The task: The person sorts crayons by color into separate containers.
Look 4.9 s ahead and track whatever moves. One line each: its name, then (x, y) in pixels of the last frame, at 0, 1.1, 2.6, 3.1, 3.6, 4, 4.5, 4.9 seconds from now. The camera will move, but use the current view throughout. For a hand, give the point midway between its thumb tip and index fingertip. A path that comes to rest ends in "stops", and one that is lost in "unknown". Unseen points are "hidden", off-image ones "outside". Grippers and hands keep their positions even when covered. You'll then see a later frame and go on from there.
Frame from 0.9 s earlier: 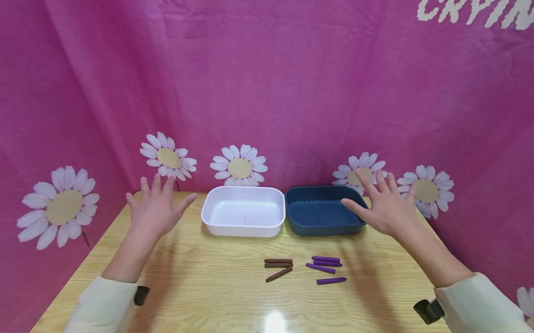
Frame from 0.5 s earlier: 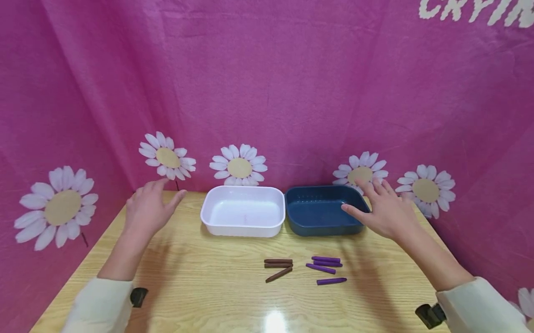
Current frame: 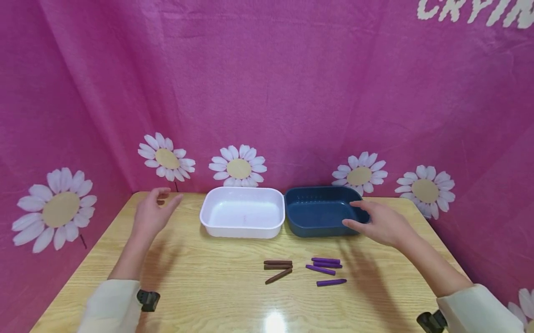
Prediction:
purple crayon: (326, 260) (326, 260) (325, 259) (328, 252) (327, 249) (322, 245) (313, 240) (308, 235)
left hand: (183, 192) (204, 207) (210, 210) stops
right hand: (346, 211) (338, 248) (328, 254) (332, 251) (331, 248) (327, 243) (318, 239) (312, 234)

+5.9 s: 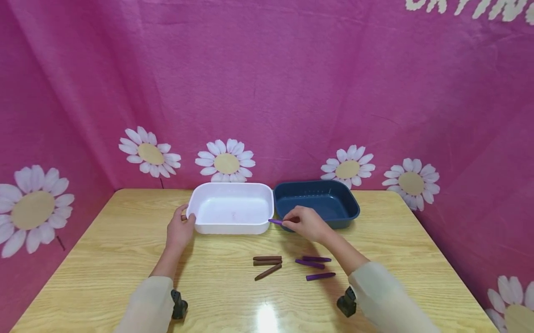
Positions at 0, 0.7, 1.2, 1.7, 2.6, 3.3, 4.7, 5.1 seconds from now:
purple crayon: (280, 223) (267, 216) (257, 215) (251, 213) (242, 217) hidden (240, 222) (240, 222)
right hand: (286, 222) (273, 216) (264, 215) (257, 213) (248, 215) (250, 213) (273, 213) (281, 216)

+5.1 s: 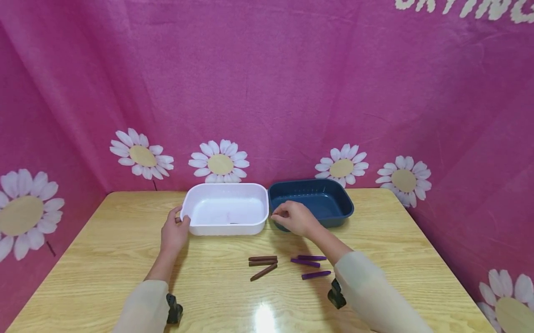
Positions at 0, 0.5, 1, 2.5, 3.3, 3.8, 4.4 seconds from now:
right hand: (276, 216) (284, 222) (293, 233) (319, 254) (317, 254) (317, 253) (316, 249)

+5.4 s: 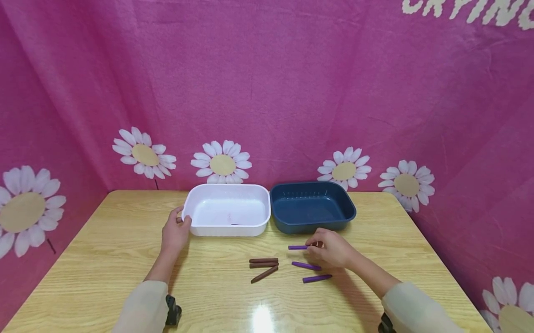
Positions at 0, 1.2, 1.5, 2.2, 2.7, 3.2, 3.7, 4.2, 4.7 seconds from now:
purple crayon: (301, 248) (282, 238) (275, 234) (260, 226) (251, 220) (240, 212) (239, 215) hidden hidden
right hand: (309, 245) (291, 237) (284, 233) (269, 226) (261, 220) (251, 213) stops

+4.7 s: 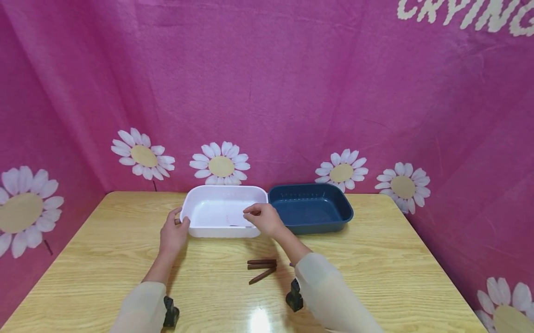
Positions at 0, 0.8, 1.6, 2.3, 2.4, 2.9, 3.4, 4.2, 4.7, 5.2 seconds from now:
right hand: (249, 212) (261, 220) (273, 233) (290, 240) (292, 241) (302, 247) (308, 253) (307, 259) (307, 263) (307, 263)

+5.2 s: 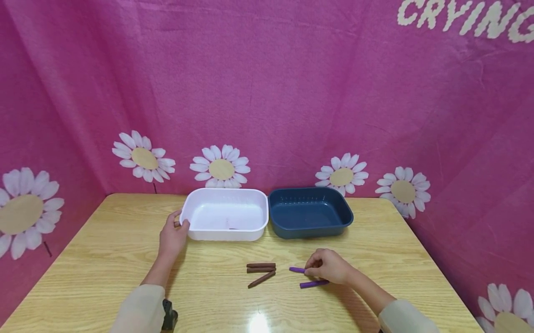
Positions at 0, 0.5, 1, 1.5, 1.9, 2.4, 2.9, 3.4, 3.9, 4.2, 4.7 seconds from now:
purple crayon: (302, 270) (302, 265) (299, 259) (294, 250) (291, 242) (286, 236) (280, 229) (268, 223) (258, 219) (251, 219) (242, 218)
right hand: (307, 267) (307, 263) (305, 258) (300, 247) (297, 241) (291, 234) (285, 228) (275, 223) (265, 220) (259, 219) (251, 218)

